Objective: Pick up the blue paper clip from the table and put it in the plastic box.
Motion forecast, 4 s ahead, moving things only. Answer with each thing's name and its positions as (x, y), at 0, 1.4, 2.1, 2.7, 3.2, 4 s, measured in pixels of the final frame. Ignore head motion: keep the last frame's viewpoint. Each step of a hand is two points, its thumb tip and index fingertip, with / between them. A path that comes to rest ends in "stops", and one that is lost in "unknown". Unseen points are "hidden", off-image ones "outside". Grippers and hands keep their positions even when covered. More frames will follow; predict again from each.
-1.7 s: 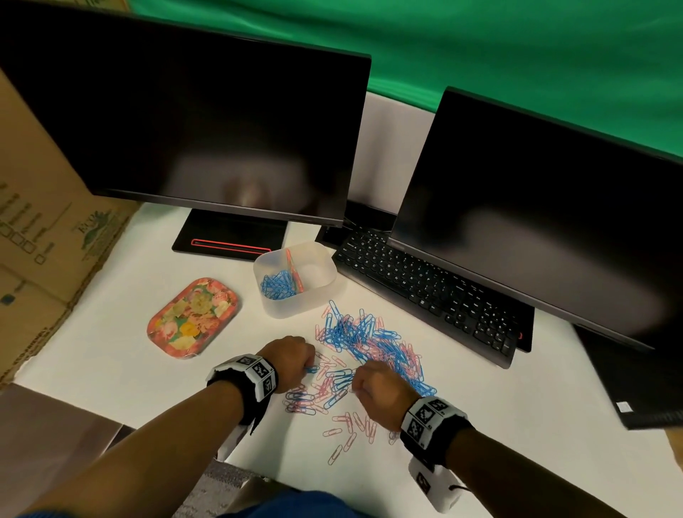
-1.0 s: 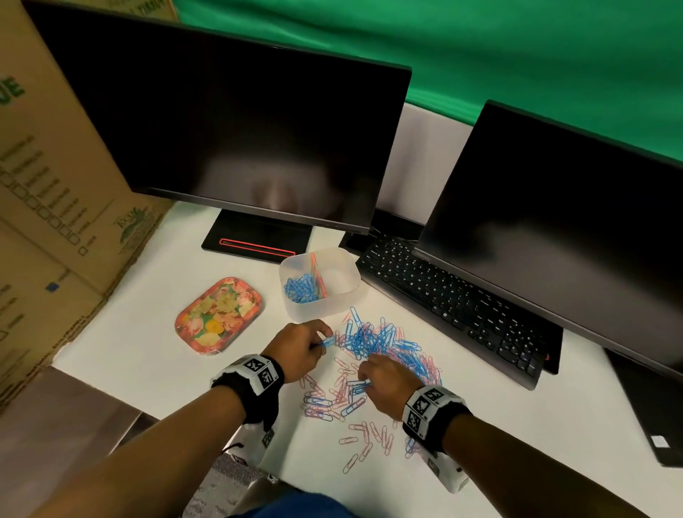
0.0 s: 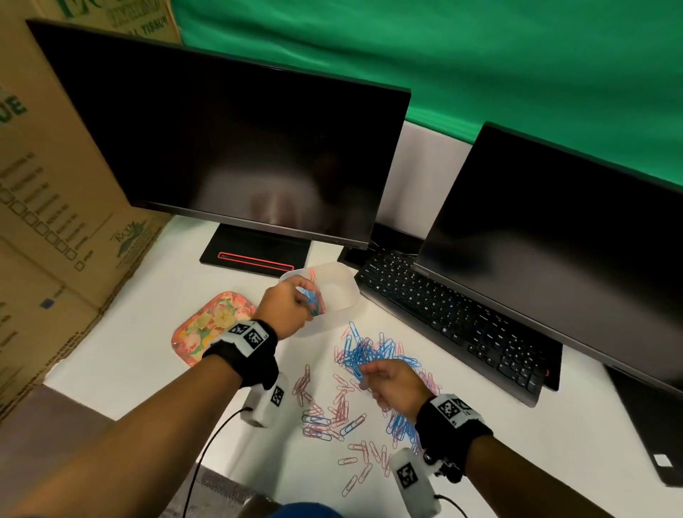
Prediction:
left hand: (304, 314)/(314, 294) (312, 396)/(322, 395) (317, 418)/(319, 415) (313, 392)/(322, 392) (328, 370)/(331, 374) (323, 437)/(326, 436)
right hand: (366, 381)/(359, 373) (308, 282)/(294, 264) (358, 404)/(347, 407) (359, 416)/(355, 420) (375, 389)/(366, 378) (384, 382)/(382, 384)

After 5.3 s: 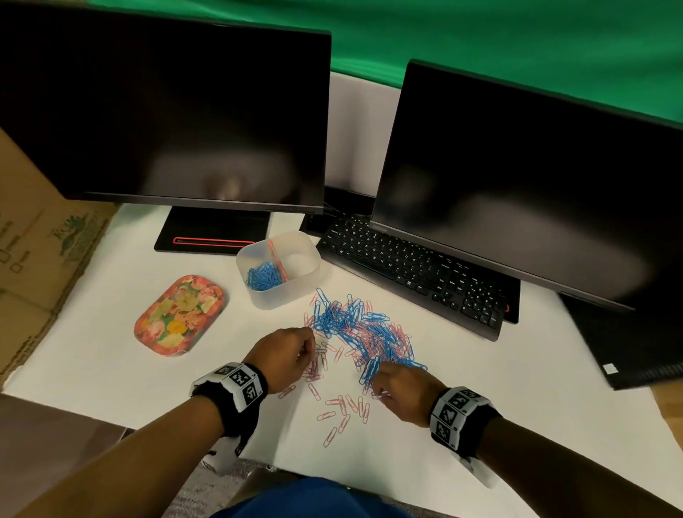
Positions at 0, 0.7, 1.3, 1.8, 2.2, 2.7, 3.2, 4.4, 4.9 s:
pile of blue and pink paper clips: (354, 342) (354, 342) (354, 342) (354, 342) (366, 348) (352, 344) (346, 361) stops
small bunch of blue paper clips: hidden (288, 316) (250, 266) hidden hidden hidden hidden hidden hidden
small bunch of blue paper clips: (370, 374) (362, 330) (269, 260) hidden hidden hidden hidden hidden hidden
tangled bunch of blue paper clips: hidden hidden hidden hidden hidden hidden (305, 344) (312, 343) (285, 270)
left hand: (309, 352)/(310, 352) (291, 300)/(298, 294) (249, 240)/(253, 245) (307, 296)/(315, 293) (343, 361)/(357, 326) (305, 380)/(324, 350) (297, 340)/(304, 337) (300, 339)/(303, 340) (276, 268)/(279, 269)
right hand: (381, 391)/(375, 390) (349, 321)/(346, 317) (266, 257)/(262, 248) (364, 294)/(354, 291) (366, 393)/(371, 347) (345, 397)/(332, 355) (366, 369)/(363, 337) (347, 336)/(343, 338) (351, 324)/(350, 325)

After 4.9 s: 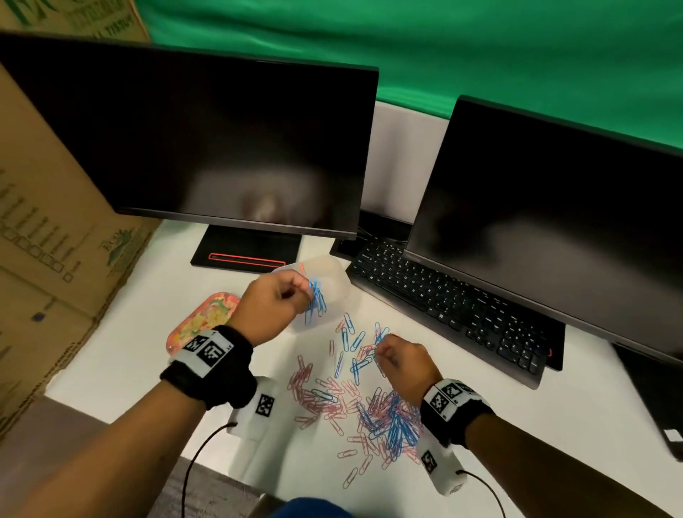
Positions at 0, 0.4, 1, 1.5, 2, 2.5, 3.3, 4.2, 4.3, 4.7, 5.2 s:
tangled bunch of blue paper clips: (315, 299) (290, 279) hidden hidden hidden hidden hidden hidden hidden hidden hidden
blue paper clip: (379, 339) (344, 307) hidden hidden hidden hidden hidden hidden hidden hidden hidden
small bunch of blue paper clips: hidden hidden hidden hidden hidden hidden (354, 367) (383, 360) (382, 362) (379, 367) (375, 373)
left hand: (305, 296)/(309, 299) (284, 287)/(286, 286) (266, 312)/(272, 311) (318, 378)/(331, 378) (327, 393)/(327, 394) (329, 383)/(333, 384) (331, 357)/(326, 356) (329, 319)/(332, 339) (324, 323)/(328, 341) (347, 348)/(351, 339) (339, 347)/(343, 342)
right hand: (378, 357)/(377, 358) (346, 305)/(346, 295) (315, 283)/(307, 274) (382, 375)/(376, 377) (362, 405)/(365, 404) (375, 391)/(372, 389) (362, 366)/(364, 371) (368, 336)/(377, 349) (361, 345)/(377, 358) (374, 376)/(366, 368) (377, 371)/(372, 371)

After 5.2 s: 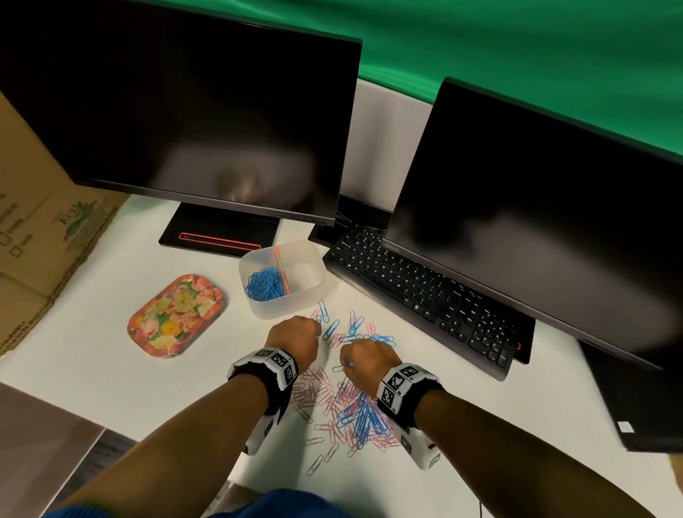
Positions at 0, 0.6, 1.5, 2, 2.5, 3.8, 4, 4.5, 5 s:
left hand: (312, 335)/(317, 330) (308, 340)/(308, 332) (262, 283)/(272, 274) (251, 270)/(261, 260) (314, 316)/(327, 306) (318, 334)/(308, 324) (314, 330)/(310, 323) (320, 336)/(321, 330) (313, 334)/(329, 336)
right hand: (349, 360)/(344, 360) (355, 363)/(348, 360) (287, 279)/(291, 288) (267, 261)/(264, 260) (385, 329)/(372, 331) (361, 338)/(346, 335) (359, 336)/(354, 340) (365, 333)/(363, 333) (372, 330)/(364, 324)

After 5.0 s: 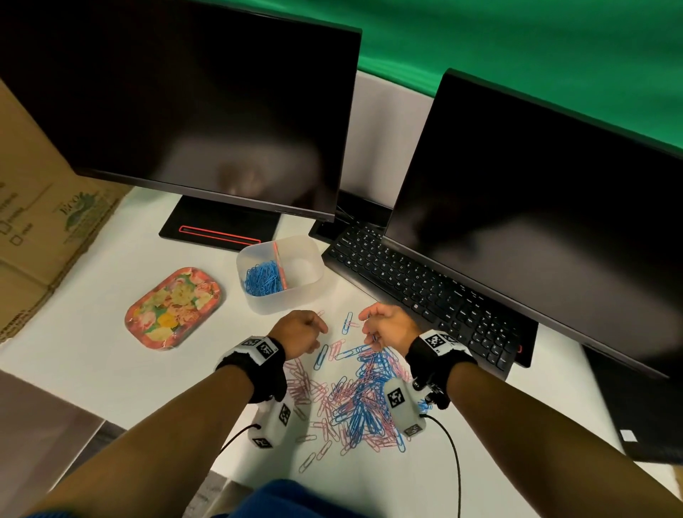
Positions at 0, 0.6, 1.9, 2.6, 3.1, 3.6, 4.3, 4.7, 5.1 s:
blue paper clip: hidden hidden hidden (350, 316) (338, 335) (336, 337) (333, 319) (315, 306) (295, 292)
small bunch of blue paper clips: hidden hidden hidden hidden hidden (369, 340) (379, 326) (390, 341) (385, 336)
left hand: (310, 331)/(325, 333) (320, 353)/(315, 346) (255, 248)/(261, 247) (326, 350)/(346, 326) (321, 344)/(333, 338) (322, 337)/(322, 330) (327, 332)/(339, 317) (352, 358)/(347, 349) (338, 350)/(342, 350)
right hand: (370, 328)/(361, 322) (354, 346)/(350, 346) (271, 264)/(267, 259) (396, 342)/(381, 335) (387, 337)/(382, 325) (381, 339)/(381, 335) (377, 335)/(379, 332) (382, 334)/(377, 323) (375, 324)/(373, 319)

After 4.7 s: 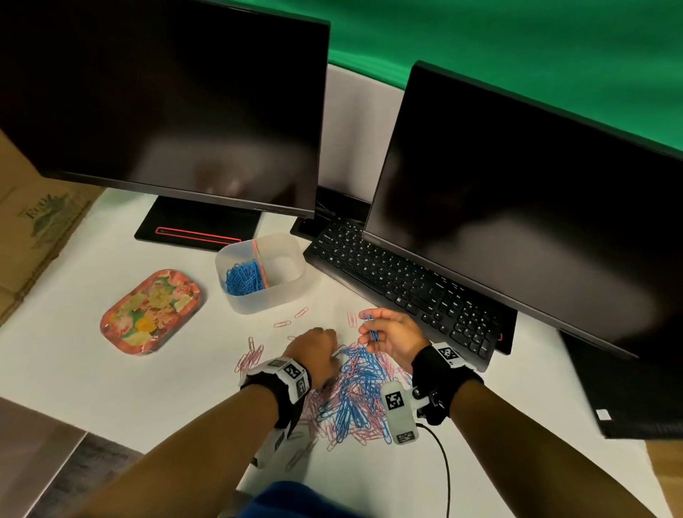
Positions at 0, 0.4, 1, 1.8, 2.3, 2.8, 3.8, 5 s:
pile of blue and pink paper clips: (352, 395) (352, 395) (352, 395) (357, 393) (339, 384) (339, 377) (331, 387) (331, 387)
blue paper clip: (297, 303) (276, 290) (242, 269) hidden hidden hidden hidden hidden
small bunch of blue paper clips: (374, 335) (368, 330) (269, 266) hidden hidden hidden hidden hidden
left hand: (337, 354)/(332, 345) (322, 347)/(326, 347) (239, 271)/(246, 267) (325, 393)/(351, 378) (296, 412)/(333, 380) (283, 418)/(310, 413) (310, 381)/(320, 382) (308, 350)/(325, 348)
right hand: (366, 328)/(360, 318) (358, 319)/(355, 314) (262, 261)/(255, 256) (385, 385)/(382, 367) (347, 444)/(351, 396) (338, 448)/(331, 426) (349, 391)/(338, 376) (366, 373)/(359, 370)

